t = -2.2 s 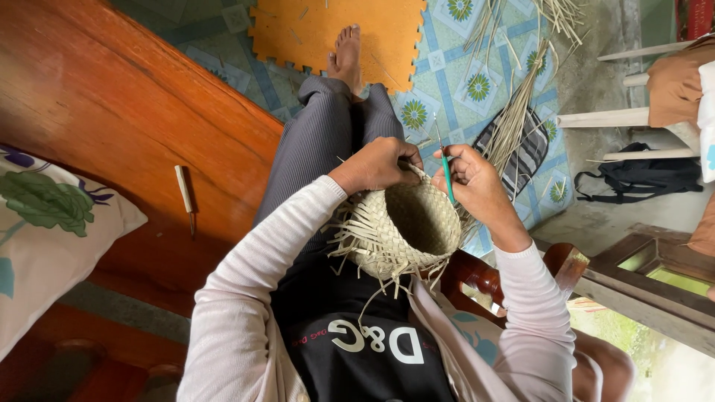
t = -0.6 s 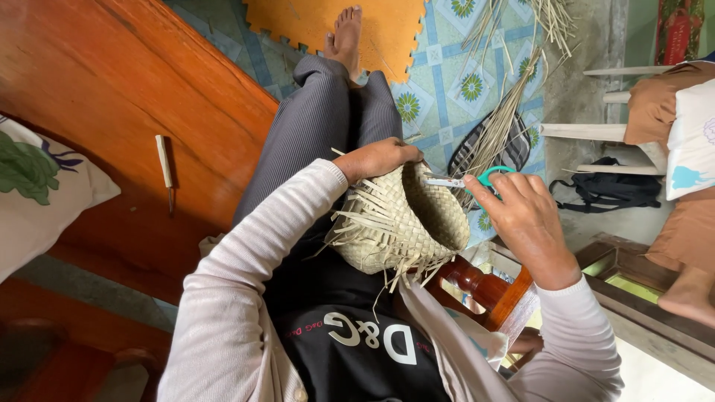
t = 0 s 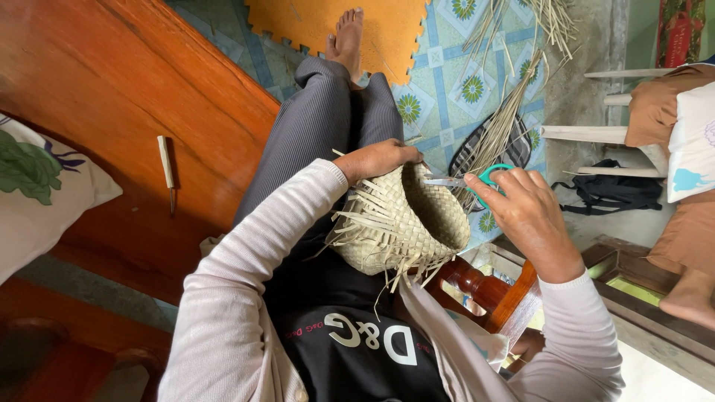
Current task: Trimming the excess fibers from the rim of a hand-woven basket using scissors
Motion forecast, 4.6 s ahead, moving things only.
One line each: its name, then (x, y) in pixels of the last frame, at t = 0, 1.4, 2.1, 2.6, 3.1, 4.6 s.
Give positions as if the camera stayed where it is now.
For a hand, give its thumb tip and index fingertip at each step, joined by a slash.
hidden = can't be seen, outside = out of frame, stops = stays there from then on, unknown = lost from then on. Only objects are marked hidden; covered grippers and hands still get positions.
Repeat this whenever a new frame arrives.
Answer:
green-handled scissors: (469, 182) (464, 185) (465, 187) (476, 185) (469, 184) (447, 192)
left hand: (421, 153)/(407, 154) (421, 152)/(412, 163) (421, 153)/(414, 168) (419, 151)/(424, 164) (423, 152)/(418, 166) (417, 162)/(425, 178)
right hand: (490, 189)/(467, 179) (488, 188)/(464, 185) (491, 190)/(468, 186) (495, 191)/(476, 183) (489, 191)/(469, 183) (474, 185)/(447, 186)

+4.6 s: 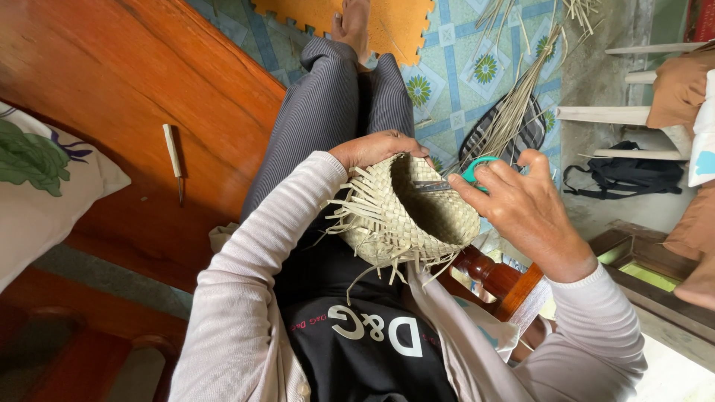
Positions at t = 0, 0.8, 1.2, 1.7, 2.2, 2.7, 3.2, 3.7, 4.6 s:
green-handled scissors: (457, 183) (455, 192) (444, 192) (444, 192) (448, 191) (456, 182) (448, 190) stops
right hand: (486, 175)/(458, 177) (477, 192)/(450, 188) (469, 182)/(442, 185) (471, 185)/(442, 187) (470, 185)/(447, 187) (490, 190)/(456, 179) (485, 190)/(444, 185) (469, 188)/(442, 188) (477, 195)/(445, 191)

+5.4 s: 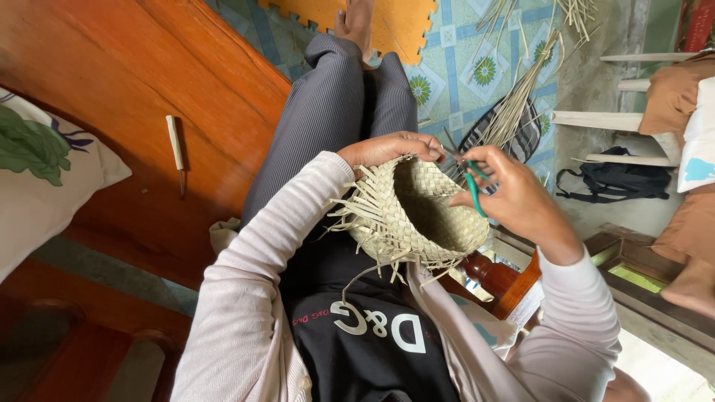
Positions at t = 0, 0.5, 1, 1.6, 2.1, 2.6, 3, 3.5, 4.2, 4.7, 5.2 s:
woven straw basket: (416, 212) (416, 205) (405, 207) (409, 227) (412, 229) (412, 228) (412, 228) (413, 229) (417, 230) (403, 188) (413, 215)
green-handled scissors: (465, 169) (449, 159) (453, 162) (481, 177) (483, 176) (479, 179) (478, 176) (480, 177) (482, 161) (482, 152) (483, 168)
left hand: (435, 151)/(441, 153) (434, 112)/(446, 114) (423, 127)/(442, 131) (423, 147)/(430, 157) (430, 153)/(438, 160) (430, 151)/(439, 156) (430, 149)/(441, 158) (431, 151)/(439, 172) (433, 147)/(433, 160) (430, 104)/(446, 105) (457, 167)/(466, 167)
right hand: (452, 202)/(462, 162) (441, 184)/(450, 155) (443, 180)/(449, 160) (507, 195)/(486, 166) (506, 186)/(480, 169) (507, 183)/(476, 173) (508, 183)/(474, 171) (498, 182)/(475, 171) (463, 196)/(471, 150) (464, 174)/(471, 151) (469, 197)/(466, 176)

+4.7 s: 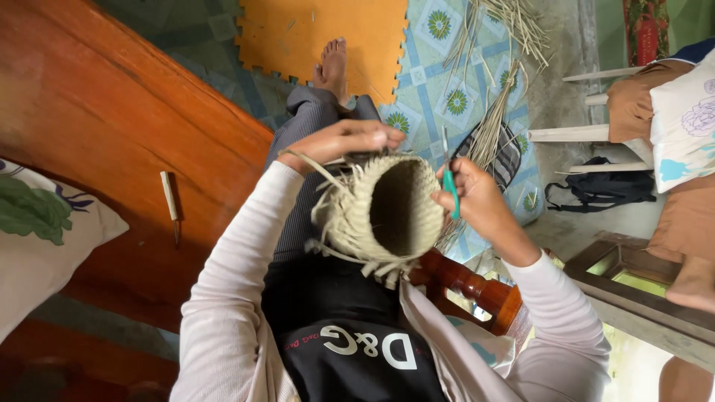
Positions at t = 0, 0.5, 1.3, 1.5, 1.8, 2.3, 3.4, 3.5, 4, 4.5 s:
woven straw basket: (382, 214) (391, 237) (385, 229) stops
green-handled scissors: (448, 174) (452, 188) (461, 190) (453, 188) (449, 185) (446, 189) (440, 189) (441, 188) (443, 191) (451, 187)
left hand: (385, 137)/(404, 136) (418, 189)/(431, 188) (393, 164)/(397, 169) (400, 163)/(405, 175) (401, 165)/(400, 179) (400, 164)/(395, 178) (399, 165)/(393, 179) (400, 166)/(395, 180) (400, 166)/(392, 181) (404, 169)/(398, 183)
right hand: (436, 195)/(439, 174) (443, 216)/(438, 197) (480, 208)/(465, 183) (472, 202)/(452, 183) (468, 197)/(448, 179) (466, 202)/(446, 188) (460, 199)/(440, 187) (461, 199)/(441, 186) (462, 194)/(446, 191) (469, 200)/(449, 183)

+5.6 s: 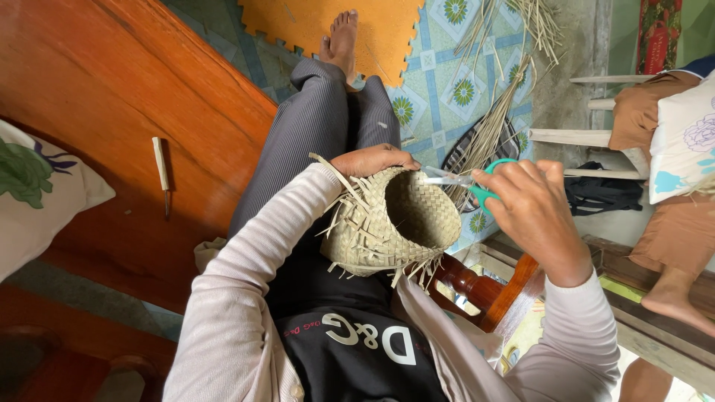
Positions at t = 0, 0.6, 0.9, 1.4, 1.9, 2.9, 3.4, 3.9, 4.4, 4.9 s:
green-handled scissors: (471, 180) (455, 186) (455, 187) (450, 196) (448, 196) (450, 195) (446, 201) stops
right hand: (490, 195)/(473, 176) (478, 202)/(459, 185) (477, 201)/(458, 184) (471, 205)/(451, 196) (473, 203)/(453, 195) (470, 208)/(454, 193) (470, 214)/(452, 201) (459, 205)/(443, 197) stops

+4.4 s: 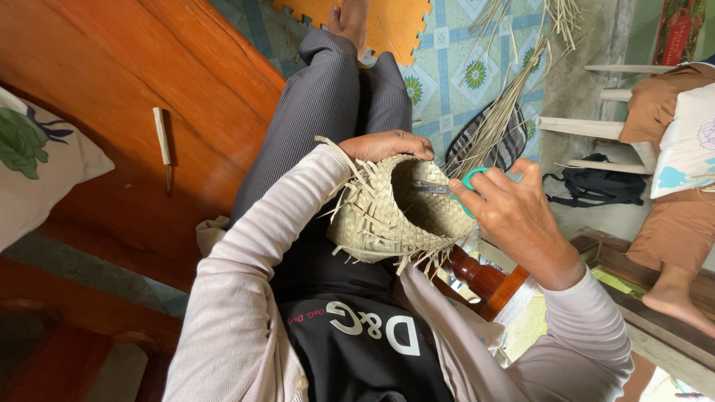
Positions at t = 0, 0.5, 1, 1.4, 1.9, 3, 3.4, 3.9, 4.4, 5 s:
woven straw basket: (401, 210) (401, 211) (400, 207) (403, 211) (410, 209) (413, 209) (412, 208) (411, 213) (417, 217) (417, 218)
green-handled scissors: (456, 188) (457, 189) (475, 191) (453, 155) (460, 148) (450, 153) (466, 160) (448, 172) (444, 164) (443, 170)
left hand: (426, 146)/(427, 149) (426, 146)/(426, 150) (425, 148)/(424, 161) (428, 144)/(431, 149) (427, 151)/(444, 148) (426, 147)/(428, 154) (419, 147)/(426, 150) (426, 149)/(436, 164) (442, 164)/(449, 171) (440, 167)/(446, 172)
right hand: (474, 192)/(459, 188) (473, 195)/(460, 188) (494, 195)/(478, 191) (442, 185)/(460, 143) (454, 170)/(467, 141) (445, 174)/(450, 142) (456, 182)/(466, 148) (439, 200)/(447, 145) (432, 189)/(440, 143) (432, 203)/(437, 148)

